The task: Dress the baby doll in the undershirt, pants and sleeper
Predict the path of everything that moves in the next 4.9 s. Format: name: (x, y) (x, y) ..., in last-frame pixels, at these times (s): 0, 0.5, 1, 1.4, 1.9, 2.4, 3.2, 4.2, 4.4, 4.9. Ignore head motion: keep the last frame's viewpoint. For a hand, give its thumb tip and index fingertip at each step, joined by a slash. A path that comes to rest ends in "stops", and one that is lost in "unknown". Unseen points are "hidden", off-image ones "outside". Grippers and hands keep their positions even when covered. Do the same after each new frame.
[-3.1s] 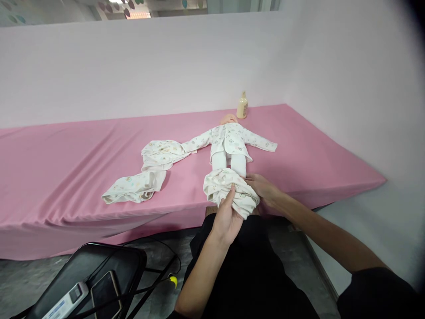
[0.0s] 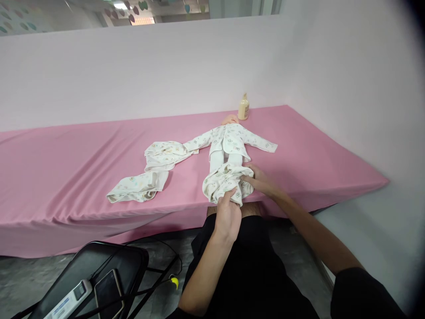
left hand: (236, 187)/(230, 174) (235, 186)/(230, 173) (236, 186)/(235, 177) (235, 190)/(230, 199) (234, 189)/(228, 193) (224, 202)/(226, 199) (210, 186)/(211, 186) (210, 164)/(203, 166) (209, 160)/(205, 162) (209, 149)/(209, 150)
right hand: (242, 176)/(241, 173) (234, 175)/(235, 171) (241, 166)/(243, 167) (240, 161)/(239, 160) (243, 184)/(237, 170) (240, 175)/(240, 170) (243, 174)/(242, 171) (240, 170)/(232, 158) stops

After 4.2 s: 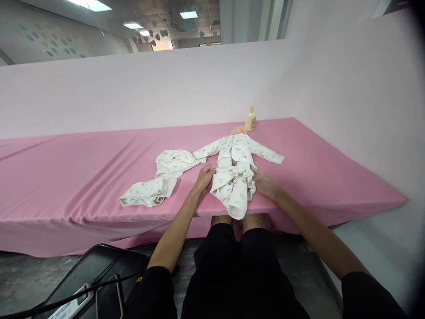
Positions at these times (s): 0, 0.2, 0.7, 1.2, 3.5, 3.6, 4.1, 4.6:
left hand: (218, 173)/(211, 175) (218, 169)/(214, 170) (218, 159)/(217, 159) (217, 162)/(217, 161) (223, 142)/(224, 145) (223, 141)/(224, 144) (225, 139)/(227, 140) (224, 138)/(228, 139)
right hand: (247, 180)/(240, 168) (249, 180)/(241, 166) (249, 180)/(240, 166) (254, 183)/(251, 176) (237, 160)/(236, 160) (233, 159)/(234, 161) (242, 158)/(249, 159) (252, 138)/(257, 143)

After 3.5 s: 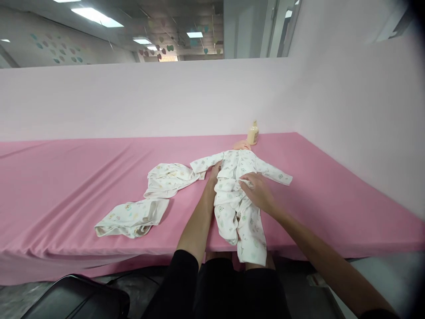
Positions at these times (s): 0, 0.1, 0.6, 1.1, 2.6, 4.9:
white printed baby pants: (239, 215) (239, 214) (239, 216) (242, 218) (242, 216) (240, 207)
right hand: (241, 182)/(239, 181) (237, 181)/(237, 183) (246, 178)/(254, 180) (256, 155)/(262, 161) (246, 169)/(250, 160) (230, 164)/(237, 169)

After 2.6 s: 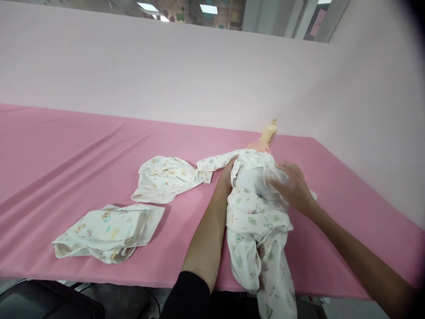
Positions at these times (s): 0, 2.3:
white printed baby pants: (258, 239) (259, 230)
right hand: (269, 179)/(273, 168) (249, 171)/(257, 179)

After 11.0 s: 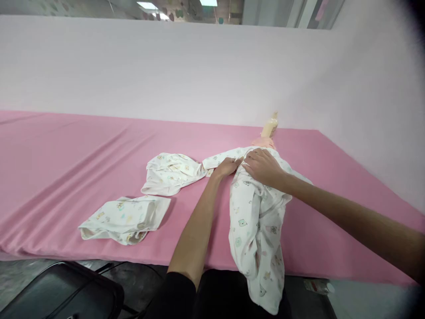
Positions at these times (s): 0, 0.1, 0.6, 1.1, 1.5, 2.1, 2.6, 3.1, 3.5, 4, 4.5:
white printed baby pants: (258, 222) (257, 221) (255, 227) (254, 226) (251, 225) (250, 225) (253, 226) (251, 223) (251, 223) (249, 221) (257, 222)
baby doll in a printed shirt: (259, 161) (259, 161) (259, 162) (262, 162) (258, 161) (255, 162) (267, 162) (265, 159) (264, 159) (268, 159) (271, 159)
left hand: (242, 156)/(239, 167) (239, 161)/(235, 170) (234, 165)/(233, 159) (236, 153)/(239, 156) (225, 173)/(227, 176) (225, 176)/(227, 175) (265, 163)/(265, 157) (281, 170)/(280, 169) (288, 165)/(282, 165) (300, 159)/(292, 162) (301, 156)/(296, 160)
right hand: (245, 164)/(247, 164) (244, 165)/(248, 165) (242, 168)/(243, 169) (241, 169)/(240, 171) (247, 164)/(244, 167) (260, 170)/(257, 168) (259, 179)/(255, 172) (284, 184)/(278, 188) (285, 179)/(283, 183) (279, 182)/(280, 182) (288, 169)/(290, 173)

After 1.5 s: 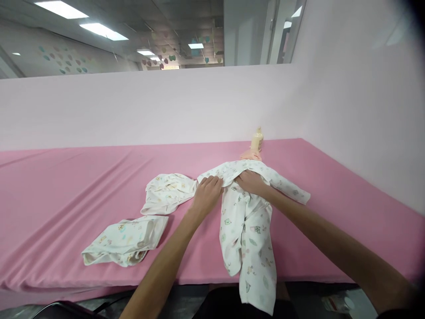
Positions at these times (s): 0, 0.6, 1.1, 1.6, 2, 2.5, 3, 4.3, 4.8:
baby doll in a printed shirt: (246, 173) (244, 174) (252, 173) (253, 170) (252, 170) (254, 170) stops
left hand: (217, 187)/(219, 189) (219, 190)/(221, 189) (250, 174)/(250, 168) (268, 179)/(268, 177) (273, 173)/(269, 174) (281, 167)/(276, 170) (280, 165)/(277, 168) (281, 192)/(277, 182) (268, 193)/(271, 189)
right hand: (237, 176)/(236, 179) (248, 180)/(246, 179) (248, 188)/(244, 183) (272, 191)/(268, 195) (272, 186)/(272, 190) (268, 190)/(269, 190) (272, 177)/(274, 181) (280, 181)/(281, 189) (279, 170)/(275, 179)

